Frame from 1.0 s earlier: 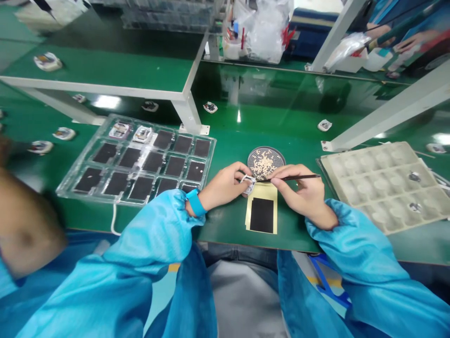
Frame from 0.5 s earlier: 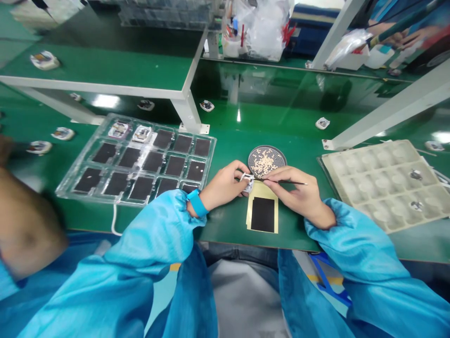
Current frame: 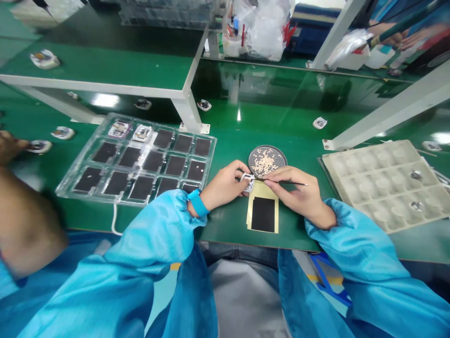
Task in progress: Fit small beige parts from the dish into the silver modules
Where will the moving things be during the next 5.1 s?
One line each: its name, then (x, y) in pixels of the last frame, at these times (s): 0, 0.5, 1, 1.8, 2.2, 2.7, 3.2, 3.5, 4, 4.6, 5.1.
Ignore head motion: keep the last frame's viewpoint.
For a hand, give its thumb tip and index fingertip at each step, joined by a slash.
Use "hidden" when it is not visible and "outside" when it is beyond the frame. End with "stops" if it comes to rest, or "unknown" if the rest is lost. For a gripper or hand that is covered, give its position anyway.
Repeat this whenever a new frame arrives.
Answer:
black tweezers: (283, 181) (282, 182) (287, 179) (289, 176) (289, 183) (294, 180) (319, 174) (446, 154) (435, 166) (422, 166) (321, 146)
silver-white module: (248, 183) (248, 183) (249, 182) (249, 176) (256, 183) (258, 184) (253, 178) (250, 178) (252, 182) (253, 186) (251, 180)
small dark circuit board: hidden hidden hidden hidden hidden hidden hidden hidden hidden (410, 168) (289, 155)
left hand: (250, 181)/(248, 175) (251, 181)/(248, 174) (251, 179)/(249, 174) (254, 174)/(251, 167) (263, 182)/(257, 173) (266, 183)/(261, 174) (260, 182)/(253, 170) (263, 181)/(256, 168) (266, 181)/(258, 178) (267, 184)/(263, 182) (262, 176)/(258, 175)
right hand: (268, 186)/(270, 182) (268, 186)/(269, 183) (270, 185)/(272, 180) (282, 182)/(287, 177) (274, 187)/(276, 183) (275, 183)/(280, 178) (327, 168)/(305, 174) (419, 147)/(415, 145) (412, 171)/(423, 177) (409, 169)/(406, 171) (294, 159)/(299, 156)

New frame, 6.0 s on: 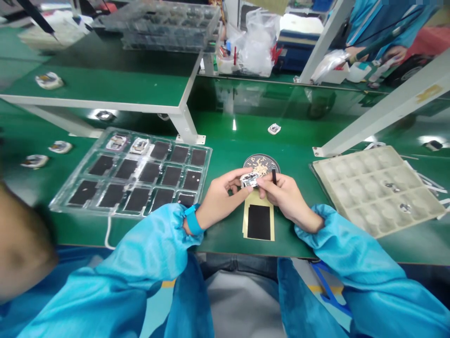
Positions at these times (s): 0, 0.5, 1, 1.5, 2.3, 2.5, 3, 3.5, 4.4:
black tweezers: (274, 177) (274, 178) (273, 182) (274, 182) (269, 173) (270, 173) (274, 182) (271, 186) (289, 167)
silver-white module: (249, 180) (249, 181) (253, 181) (251, 179) (254, 177) (256, 176) (257, 182) (258, 183) (290, 164)
left hand: (254, 188)/(252, 169) (253, 188)/(253, 171) (256, 192)/(254, 172) (255, 188)/(254, 173) (252, 182)/(252, 175) (252, 180)/(250, 173) (252, 184)/(257, 176) (250, 184)/(257, 176) (272, 165)/(274, 164)
right hand: (257, 180)/(259, 190) (257, 180)/(260, 189) (257, 183)/(263, 176) (253, 182)/(257, 176) (249, 176)/(254, 178) (249, 174)/(253, 176) (258, 184)/(258, 181) (259, 186)/(256, 181) (279, 168)/(278, 167)

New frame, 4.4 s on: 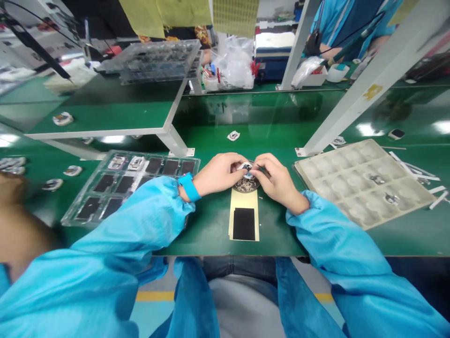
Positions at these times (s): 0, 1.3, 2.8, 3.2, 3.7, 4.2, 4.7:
black tweezers: (263, 170) (253, 182) (257, 183) (252, 188) (251, 187) (252, 188) (251, 185)
silver-white module: (246, 168) (188, 147) stops
silver-white module: (233, 136) (233, 136) (224, 196) (225, 194) stops
left hand: (247, 170)/(251, 168) (229, 158)/(227, 151) (234, 194)/(233, 188) (233, 191)/(232, 186) stops
right hand: (254, 172)/(253, 171) (245, 186)/(249, 186) (247, 191)/(247, 188) (243, 193)/(239, 190) (242, 192)/(238, 190) (242, 193)/(238, 190) (243, 189)/(243, 188)

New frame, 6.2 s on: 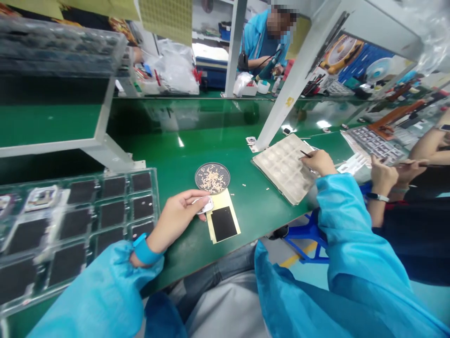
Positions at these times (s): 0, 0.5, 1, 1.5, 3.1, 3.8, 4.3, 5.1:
black tweezers: (307, 155) (275, 151) (217, 185) (217, 182) (224, 182) (217, 190) (219, 185) (241, 159)
silver-white module: (204, 204) (202, 195) (202, 189) (205, 192) (216, 190) (203, 196) (200, 189) (159, 144)
silver-white module: (251, 141) (251, 141) (251, 141) (251, 141) (251, 141) (251, 141) (251, 141) (226, 140)
small dark circuit board: (304, 160) (256, 156) (194, 193) (195, 193) hidden hidden hidden hidden
left hand: (212, 198)/(211, 195) (194, 187)/(202, 185) (189, 188)/(197, 181) (206, 197)/(203, 181) (206, 202)/(210, 186) (201, 197)/(207, 191) (195, 189)/(198, 182) (228, 143)/(222, 142)
right hand: (302, 161)/(305, 160) (264, 156)/(265, 153) (204, 197)/(209, 199) (205, 192)/(211, 195) (208, 193)/(213, 190) (208, 196)/(204, 193) (212, 188)/(210, 187) (233, 161)/(228, 168)

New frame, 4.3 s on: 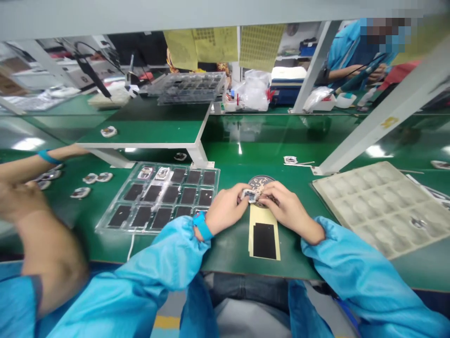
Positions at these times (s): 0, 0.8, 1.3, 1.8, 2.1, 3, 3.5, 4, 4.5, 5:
black tweezers: (271, 198) (301, 178) (273, 202) (269, 204) (272, 203) (271, 206) (270, 204) (271, 199) (330, 225) (449, 222)
silver-white module: (250, 195) (214, 149) stops
silver-white module: (290, 161) (283, 156) (250, 200) (248, 216) (249, 216) (250, 215) (250, 217) (248, 212) (255, 211) (253, 212)
left hand: (248, 195)/(251, 189) (287, 157)/(281, 156) (254, 193)/(258, 197) (251, 213)/(256, 212) (250, 213)/(256, 211) (248, 212)/(255, 211) (249, 212)/(256, 208) (249, 207)/(255, 202) (258, 207)/(259, 198) (262, 213)/(257, 207)
right hand: (263, 199)/(261, 197) (292, 179)/(284, 184) (267, 197)/(266, 202) (261, 208)/(264, 206) (265, 204)/(267, 203) (261, 211)/(261, 208) (261, 205)/(265, 204) (266, 198)/(270, 199) (341, 217)/(327, 223) (420, 224)/(438, 233)

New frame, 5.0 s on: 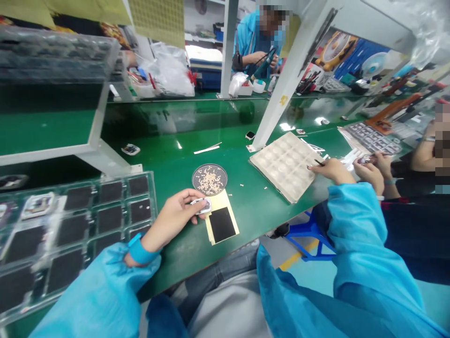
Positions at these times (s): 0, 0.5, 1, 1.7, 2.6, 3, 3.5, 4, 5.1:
black tweezers: (320, 163) (312, 153) (216, 179) (216, 182) (217, 182) (214, 184) (213, 184) (218, 181) (214, 189)
silver-white module: (201, 206) (204, 198) (189, 194) (197, 193) (199, 192) (199, 193) (200, 192) (198, 192) (195, 198)
small dark circuit board: (310, 168) (296, 157) (198, 192) (200, 193) (200, 193) (201, 194) hidden hidden hidden
left hand: (210, 203)/(206, 199) (204, 194)/(204, 191) (184, 184)/(195, 183) (201, 200)/(199, 181) (204, 198)/(201, 182) (204, 199)/(203, 186) (201, 195)/(203, 185) (199, 194)/(202, 183) (198, 198)/(204, 189)
right hand: (310, 169)/(317, 172) (299, 157)/(302, 155) (203, 191)/(205, 187) (203, 191)/(211, 196) (202, 191)/(206, 185) (200, 195)/(203, 188) (196, 192)/(205, 193) (202, 189)/(201, 185) (204, 195)/(205, 195)

